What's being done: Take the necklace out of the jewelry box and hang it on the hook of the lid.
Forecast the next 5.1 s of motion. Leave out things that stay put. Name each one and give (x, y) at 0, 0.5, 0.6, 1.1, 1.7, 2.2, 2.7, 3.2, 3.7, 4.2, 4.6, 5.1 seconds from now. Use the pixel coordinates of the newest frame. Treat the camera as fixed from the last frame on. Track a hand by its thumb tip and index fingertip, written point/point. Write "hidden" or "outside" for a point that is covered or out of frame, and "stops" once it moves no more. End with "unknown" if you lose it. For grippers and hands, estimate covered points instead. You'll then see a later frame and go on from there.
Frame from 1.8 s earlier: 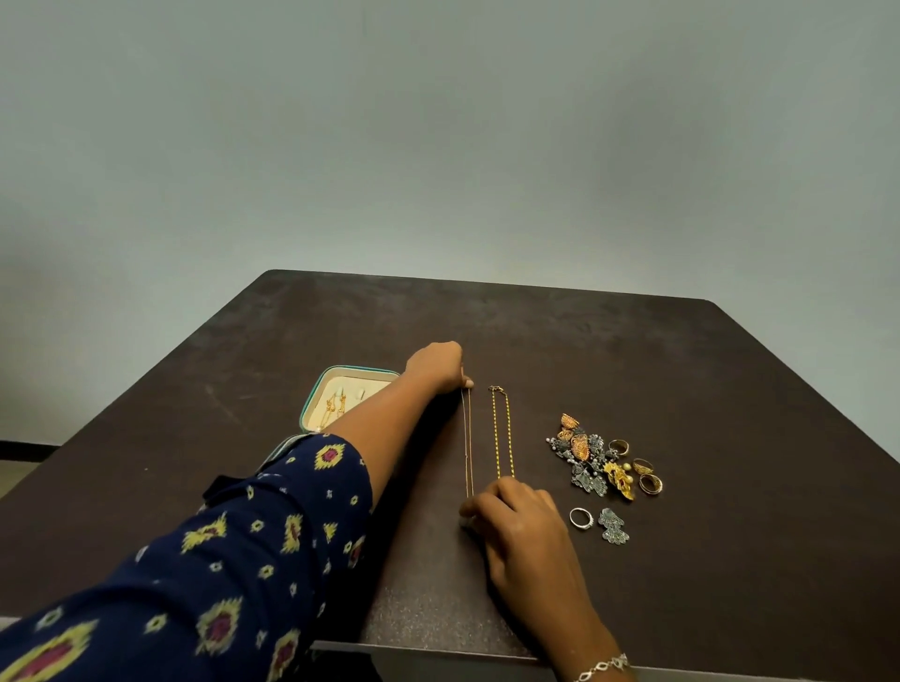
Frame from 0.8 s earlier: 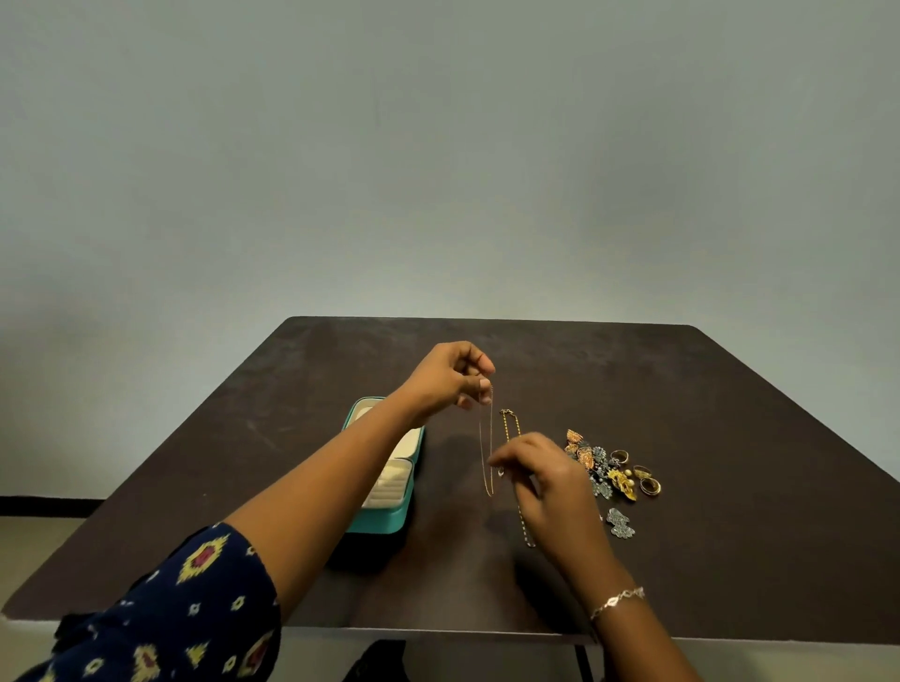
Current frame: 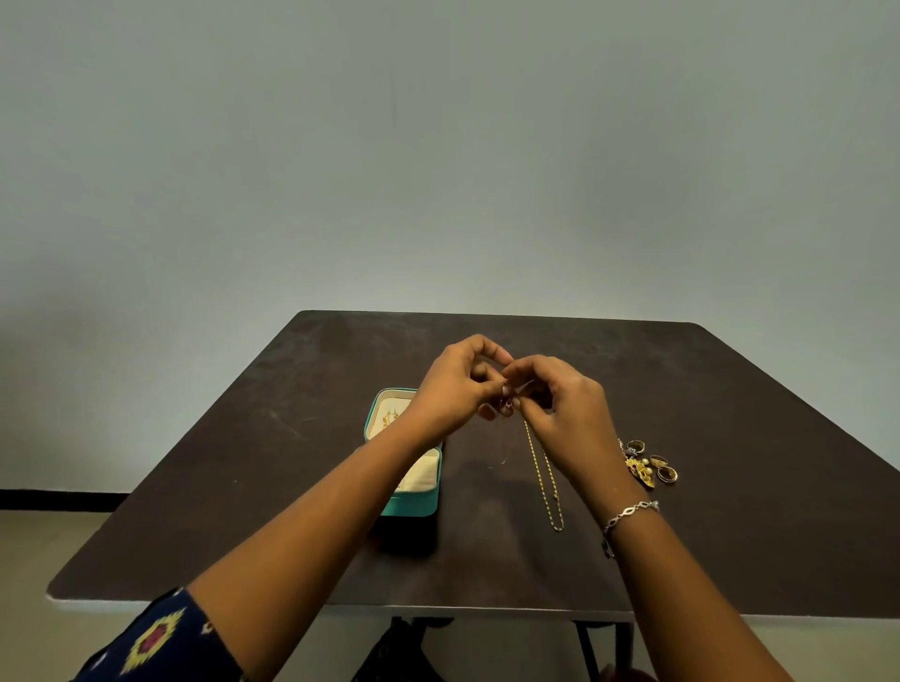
thin rose-gold pendant necklace: (508, 412) (497, 419) (499, 419) (493, 405) (495, 395) (503, 390) (505, 391) (508, 393) (512, 397) (513, 398) (512, 390) (473, 387)
left hand: (506, 379)/(510, 364) (504, 374)/(494, 354) (506, 371)/(492, 353) (492, 365)/(493, 362) (487, 426)/(493, 402) (479, 430)/(494, 411) (492, 445)/(497, 415) (487, 423)/(494, 409) (487, 416)/(495, 406) (491, 422)/(495, 422) (480, 404)/(493, 414) (440, 360)/(450, 374)
right hand: (519, 398)/(504, 378) (506, 393)/(494, 371) (508, 391)/(494, 364) (498, 382)/(501, 353) (503, 357)/(519, 323) (517, 346)/(534, 313) (519, 347)/(536, 314) (529, 346)/(546, 315) (535, 351)/(555, 321) (540, 351)/(560, 323) (546, 356)/(566, 328) (515, 386)/(532, 361)

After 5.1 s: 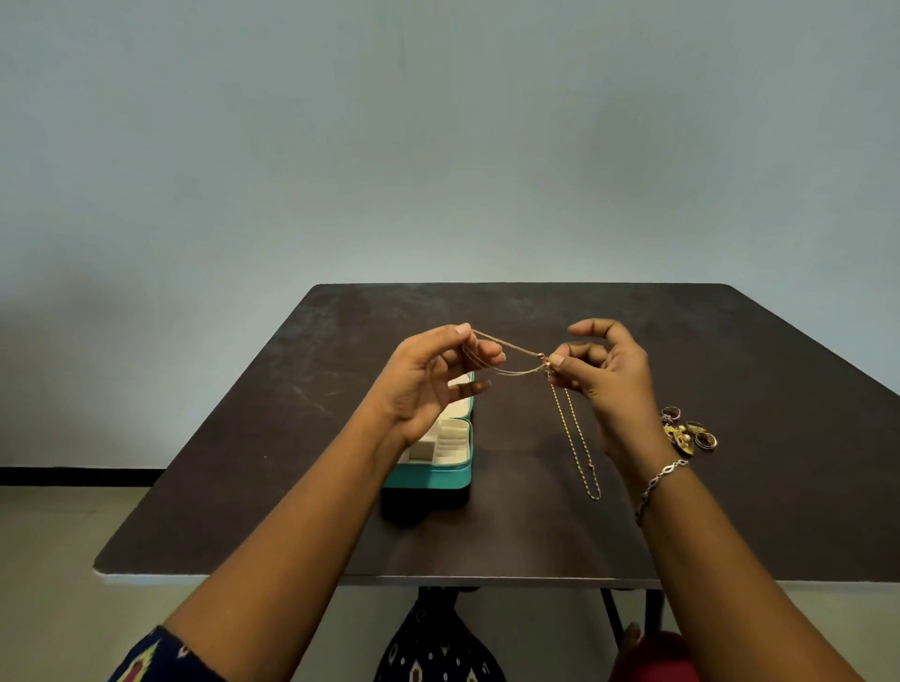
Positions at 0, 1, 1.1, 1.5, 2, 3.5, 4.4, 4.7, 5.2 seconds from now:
thin rose-gold pendant necklace: (508, 357) (427, 388) (419, 388) (437, 397) (440, 397) (422, 379) (421, 390) (423, 392) (427, 396)
teal jewelry box: (442, 433) (442, 433) (442, 433) (442, 433) (442, 433) (430, 430) (424, 433) stops
left hand: (472, 330)/(484, 344) (434, 314)/(436, 326) (440, 318)/(442, 331) (454, 335)/(451, 341) (452, 339)/(454, 346) (403, 408)/(393, 391) (390, 373)/(399, 377) stops
right hand: (551, 355)/(570, 327) (472, 338)/(465, 331) (467, 327)/(461, 319) (443, 332)/(440, 320) (449, 343)/(441, 328) (416, 325)/(416, 327) (414, 337)/(415, 340) (423, 343)/(425, 343) (429, 365)/(432, 356)

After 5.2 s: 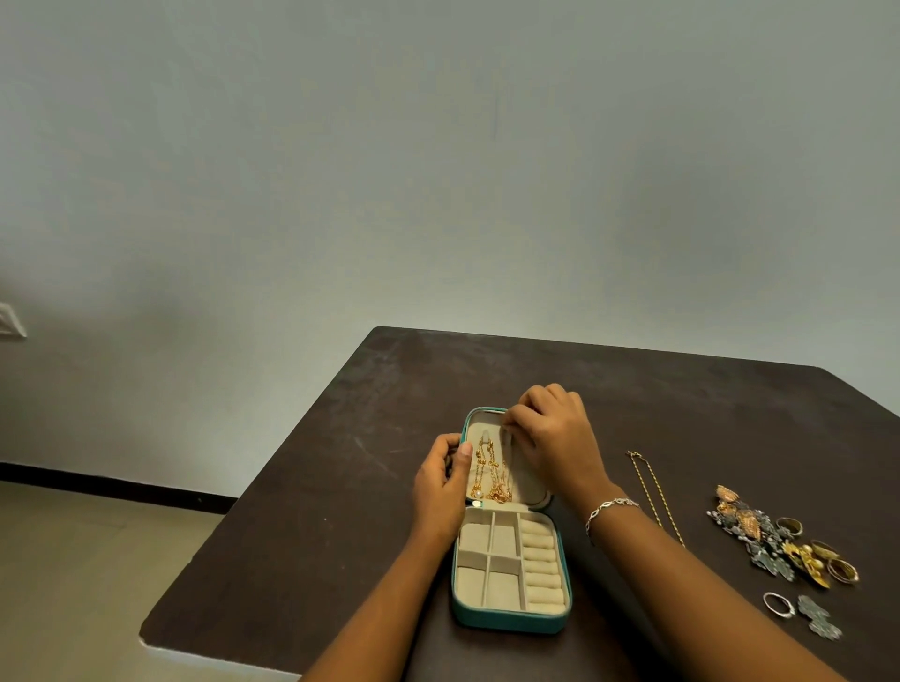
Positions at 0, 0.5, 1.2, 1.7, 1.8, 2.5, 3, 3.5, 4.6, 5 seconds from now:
gold beaded chain: (655, 499) (655, 499) (655, 499) (655, 499) (655, 499) (752, 542) (716, 531) (717, 536) (811, 605) (810, 612)
left hand: (468, 442)/(476, 443) (467, 442)/(474, 433) (463, 444)/(470, 425) (464, 458)/(466, 433) (465, 458)/(465, 434) (603, 386)/(599, 372) (637, 454)/(635, 445) (636, 441)/(643, 448) (733, 531)/(749, 514) (739, 543)/(748, 509)
right hand: (508, 435)/(514, 427) (525, 418)/(518, 407) (543, 418)/(538, 392) (687, 525)/(671, 512) (702, 554)/(692, 546) (711, 605)/(698, 604) (706, 618)/(702, 616) (696, 597)/(706, 607) (763, 541)/(752, 549) (743, 541)/(749, 552)

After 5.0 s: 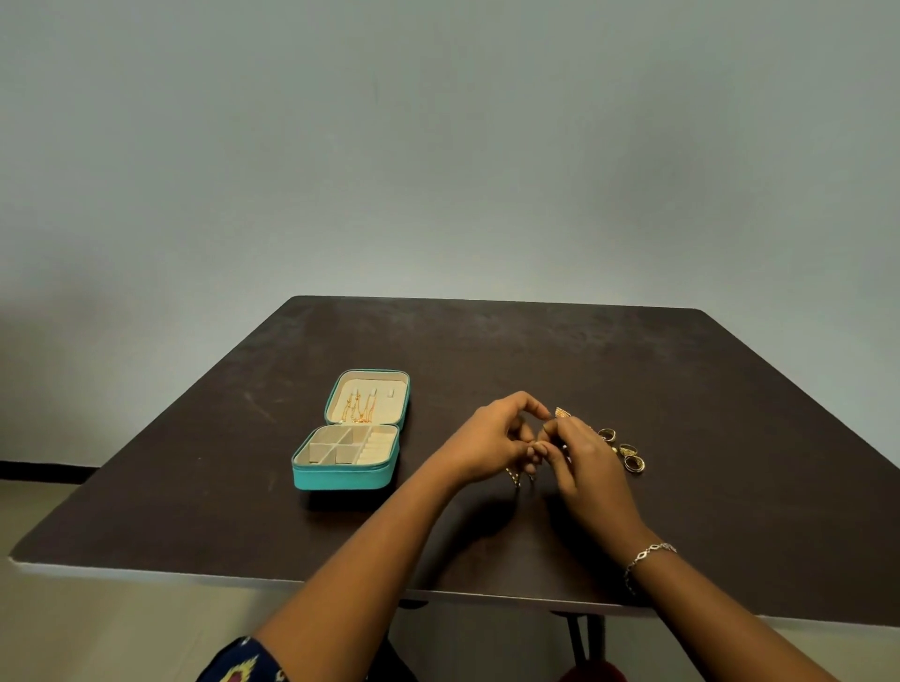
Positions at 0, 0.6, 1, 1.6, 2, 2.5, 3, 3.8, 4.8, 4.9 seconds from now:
gold beaded chain: (522, 474) (499, 475) (497, 466) (485, 447) (433, 376) (376, 359) (339, 355) (339, 379) (363, 389) (364, 387)
left hand: (532, 443)/(546, 417) (515, 432)/(519, 398) (498, 429)/(500, 390) (477, 389)/(486, 377) (340, 341)/(349, 335) (323, 389)/(323, 380) (345, 390)/(336, 376) (341, 388)/(339, 373) (339, 384)/(338, 364) (338, 384)/(338, 365)
right hand: (544, 444)/(542, 451) (526, 458)/(520, 448) (532, 441)/(528, 436) (513, 420)/(511, 415) (463, 341)/(459, 341) (404, 334)/(399, 331) (380, 327)/(364, 323) (378, 356)/(368, 353) (382, 387)/(387, 364) (385, 383)/(389, 361)

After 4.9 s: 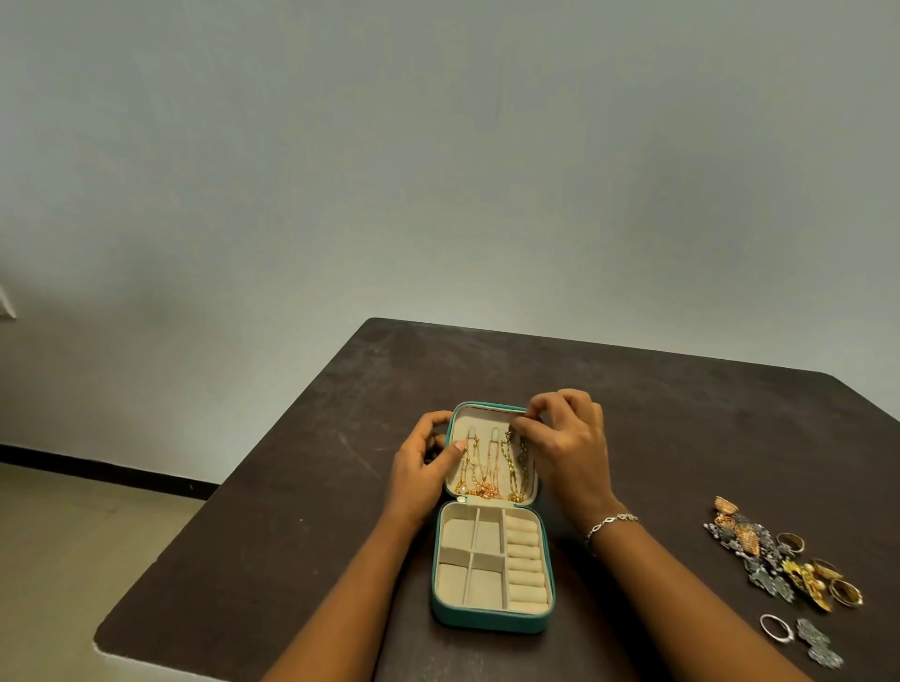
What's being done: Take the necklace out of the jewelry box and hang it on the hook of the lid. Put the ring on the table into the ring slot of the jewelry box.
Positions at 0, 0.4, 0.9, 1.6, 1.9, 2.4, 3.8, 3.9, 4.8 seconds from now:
gold beaded chain: (516, 463) (534, 473) stops
teal jewelry box: (492, 513) (489, 509) (492, 511) (491, 511) (491, 509) (495, 510) (526, 520) (551, 523) (612, 546)
left hand: (458, 441)/(460, 419) (464, 438)/(462, 412) (455, 424)/(470, 411) (452, 434)/(472, 428) (462, 440)/(476, 429) (451, 476)/(448, 424) (486, 469)/(474, 437) (506, 470)/(495, 441) (684, 654)/(564, 501)
right hand: (511, 445)/(522, 421) (532, 414)/(533, 393) (542, 444)/(539, 415) (539, 457)/(534, 418) (536, 460)/(532, 425) (541, 495)/(547, 433) (586, 477)/(554, 478) (617, 479)/(581, 482) (680, 513)/(636, 508)

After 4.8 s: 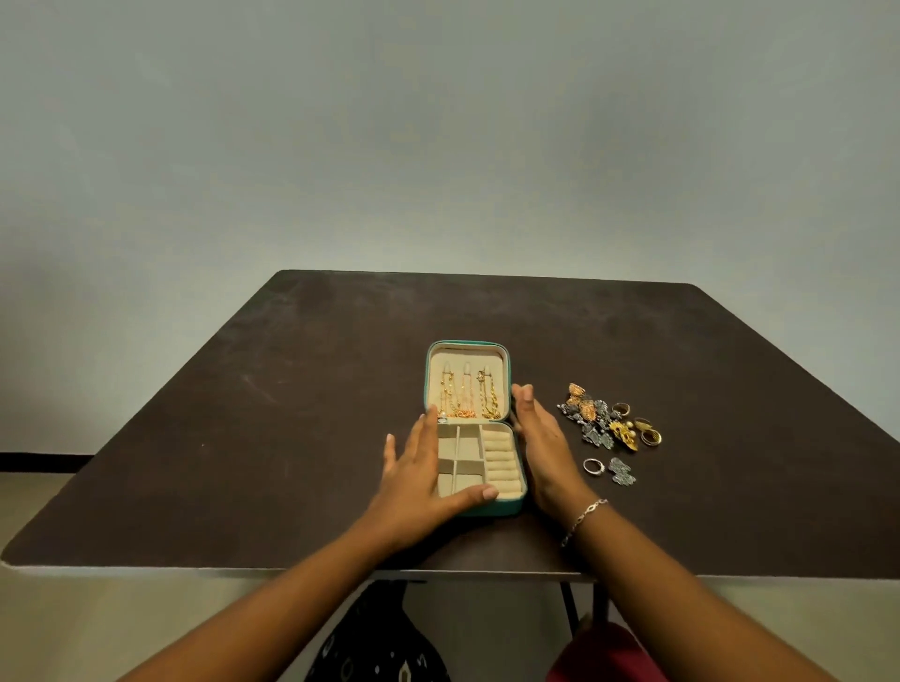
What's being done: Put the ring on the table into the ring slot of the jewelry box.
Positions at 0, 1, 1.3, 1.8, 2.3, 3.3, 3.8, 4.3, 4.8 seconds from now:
silver ring: (593, 467) (584, 464) (532, 456) (491, 485) (491, 479) (492, 431) stops
left hand: (506, 485)/(432, 396) (509, 499)/(473, 401) (500, 493)/(491, 428) (492, 485)/(490, 458) (486, 481)/(487, 452) (493, 489)/(489, 477) stops
right hand: (514, 388)/(484, 391) (589, 468)/(589, 471) (538, 463)/(532, 459) (498, 481)/(492, 477) (498, 473)/(495, 477) (494, 416)/(491, 416) (515, 423)/(502, 420) (622, 387)/(606, 381) (632, 403)/(628, 402)

